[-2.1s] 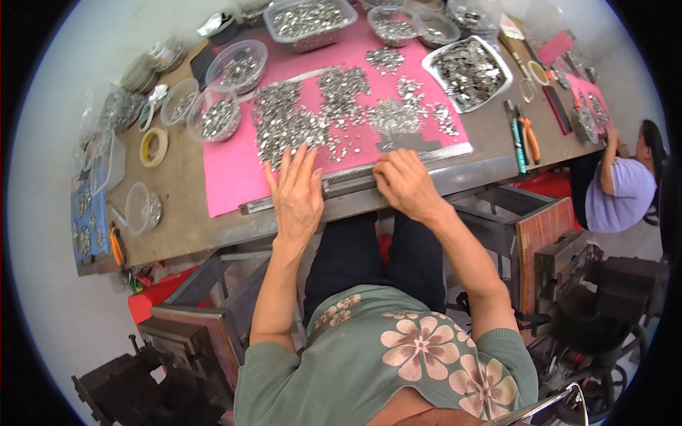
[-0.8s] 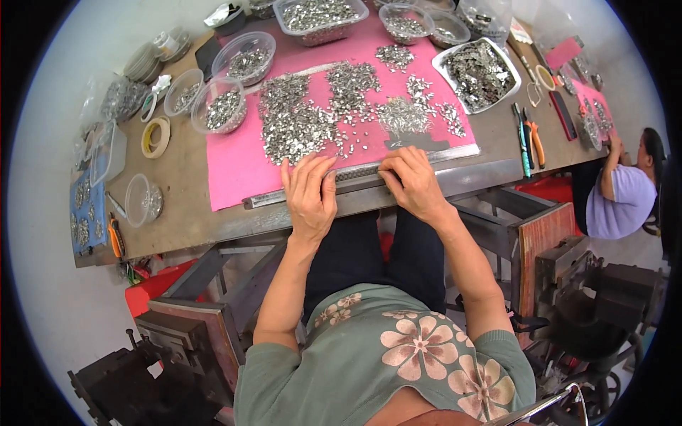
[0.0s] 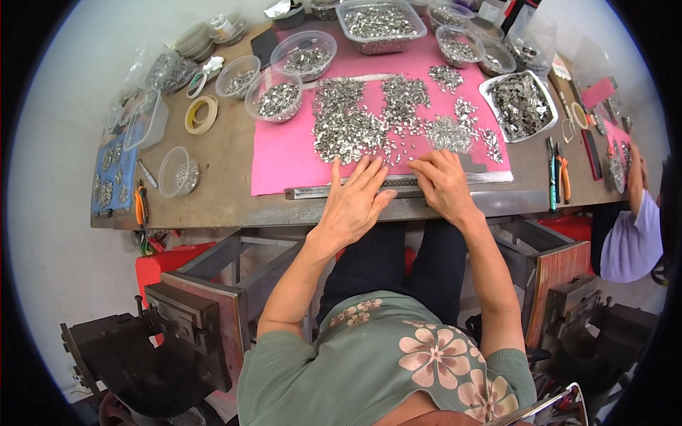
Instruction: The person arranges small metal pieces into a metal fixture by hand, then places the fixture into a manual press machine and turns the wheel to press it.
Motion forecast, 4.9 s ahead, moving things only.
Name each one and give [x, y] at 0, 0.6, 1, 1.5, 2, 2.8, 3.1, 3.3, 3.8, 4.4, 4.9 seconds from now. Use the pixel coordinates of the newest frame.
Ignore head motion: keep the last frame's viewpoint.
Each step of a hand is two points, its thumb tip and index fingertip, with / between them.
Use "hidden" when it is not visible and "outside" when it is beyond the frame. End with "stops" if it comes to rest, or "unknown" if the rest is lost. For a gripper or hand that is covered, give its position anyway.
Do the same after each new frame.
left hand: [391, 194]/[383, 168] [363, 164]/[359, 159] [364, 162]/[363, 158] [383, 187]/[382, 180] [378, 188]/[378, 181] [368, 157]/[369, 152] [367, 159]/[367, 154] [375, 171]/[374, 166] [388, 187]/[387, 183] [368, 162]/[365, 156] [371, 163]/[369, 158]
right hand: [418, 173]/[412, 162] [398, 165]/[394, 158] [380, 159]/[381, 155] [404, 184]/[407, 179] [396, 189]/[394, 184] [383, 166]/[386, 163] [383, 165]/[386, 163] [400, 172]/[404, 168] [403, 189]/[404, 182] [382, 160]/[379, 157] [388, 165]/[387, 160]

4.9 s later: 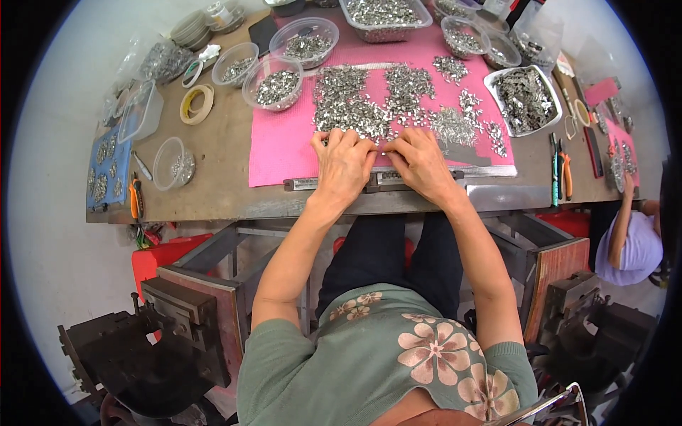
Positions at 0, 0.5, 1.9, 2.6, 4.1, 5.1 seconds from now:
left hand: [373, 154]/[371, 148] [393, 173]/[392, 169] [367, 153]/[365, 147] [365, 149]/[365, 144] [381, 166]/[380, 161] [365, 152]/[365, 148]
right hand: [391, 155]/[390, 150] [410, 168]/[414, 163] [399, 140]/[401, 138] [416, 152]/[412, 151] [418, 177]/[421, 173] [438, 168]/[440, 165]

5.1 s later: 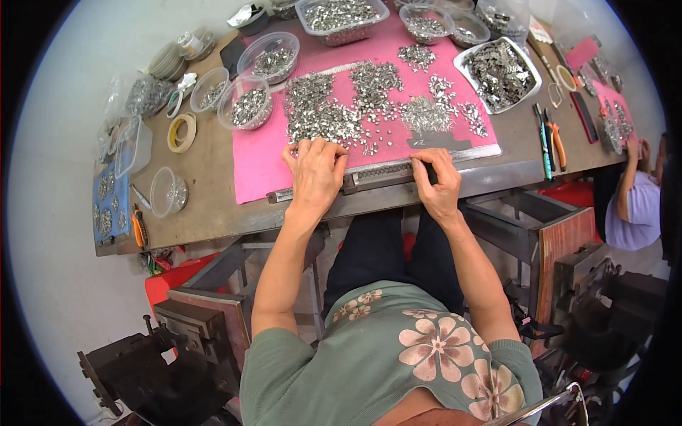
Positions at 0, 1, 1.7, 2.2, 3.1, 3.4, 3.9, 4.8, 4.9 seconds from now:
left hand: [342, 156]/[341, 151] [398, 171]/[393, 156] [362, 198]/[345, 189] [362, 187]/[345, 178] [360, 167]/[353, 148] [351, 147]/[349, 142] [360, 141]/[356, 137] [356, 161]/[351, 158] [358, 171]/[355, 167]
right hand: [416, 160]/[417, 156] [419, 158]/[419, 153] [420, 191]/[429, 176] [424, 182]/[429, 161] [390, 144]/[386, 136] [372, 136]/[374, 132] [400, 146]/[404, 143] [389, 158]/[391, 152] [384, 168]/[385, 163]

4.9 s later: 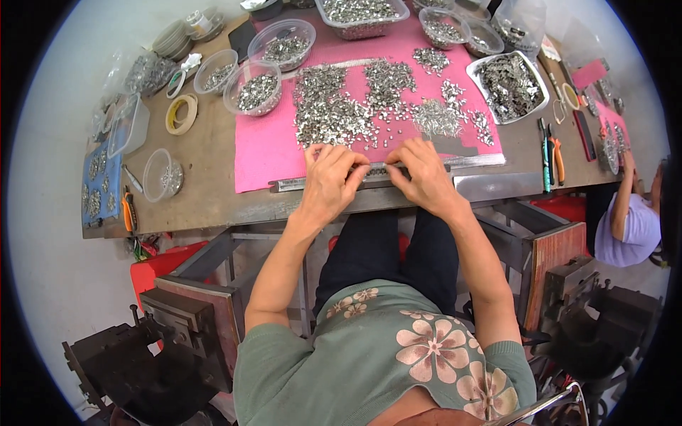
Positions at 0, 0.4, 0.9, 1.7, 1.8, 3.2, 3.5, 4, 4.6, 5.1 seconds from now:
left hand: [365, 168]/[362, 163] [365, 174]/[365, 168] [381, 172]/[367, 159] [372, 176]/[369, 164] [371, 175]/[369, 165] [381, 170]/[374, 161] [345, 164]/[342, 160] [378, 171]/[379, 147] [391, 177]/[388, 147] [396, 167]/[382, 133]
right hand: [391, 167]/[393, 162] [381, 174]/[382, 168] [396, 153]/[395, 146] [386, 166]/[387, 163] [386, 168]/[386, 164] [393, 136]/[394, 133] [399, 150]/[400, 149] [397, 166]/[396, 163] [389, 142]/[372, 121] [400, 151]/[387, 130]

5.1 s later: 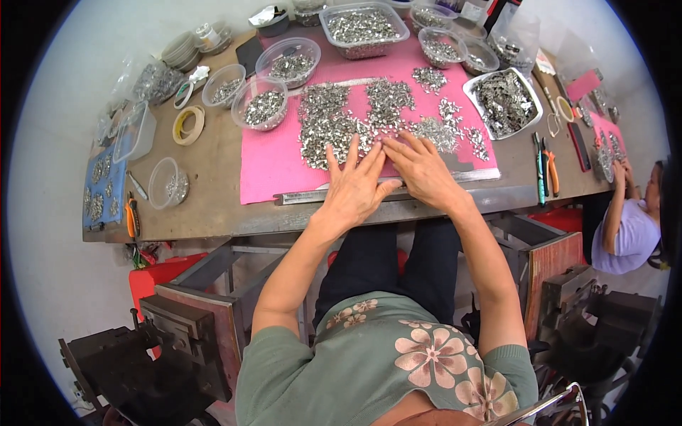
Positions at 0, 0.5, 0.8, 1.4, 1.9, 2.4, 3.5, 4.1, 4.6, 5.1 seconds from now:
left hand: [395, 182]/[381, 149] [370, 166]/[370, 161] [379, 167]/[377, 163] [373, 171]/[372, 168] [382, 176]/[380, 174] [388, 186]/[387, 181] [380, 168]/[378, 164] [392, 175]/[390, 172] [403, 185]/[402, 178] [404, 184]/[399, 174]
right hand: [399, 167]/[386, 147] [409, 165]/[406, 160] [395, 163]/[398, 159] [387, 148]/[392, 146] [406, 186]/[409, 180] [405, 181]/[405, 176] [409, 182]/[408, 172] [398, 159]/[400, 152] [416, 178]/[415, 173] [401, 149]/[402, 147]

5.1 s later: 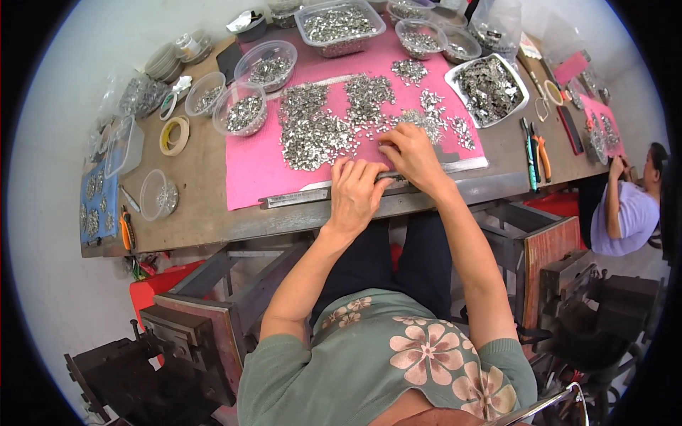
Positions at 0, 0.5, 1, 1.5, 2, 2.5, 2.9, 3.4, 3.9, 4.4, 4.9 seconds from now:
long hinged metal fixture: [369, 186] [369, 186] [359, 187] [369, 185] [396, 181] [395, 190] [400, 189] [394, 185] stops
left hand: [389, 179]/[383, 169] [383, 174]/[381, 170] [294, 204]/[283, 191] [332, 218]/[326, 197] [385, 189]/[389, 169] [388, 195]/[386, 171] [390, 199]/[391, 176] [387, 194]/[384, 169] [387, 194]/[383, 171] [388, 194]/[388, 171] [390, 193]/[390, 171]
right hand: [384, 144]/[384, 142] [406, 172]/[407, 171] [403, 175]/[404, 169] [423, 167]/[425, 160] [427, 188]/[425, 178] [426, 120]/[425, 117] [417, 90]/[423, 92] [414, 169]/[415, 165] [410, 185]/[409, 179] stops

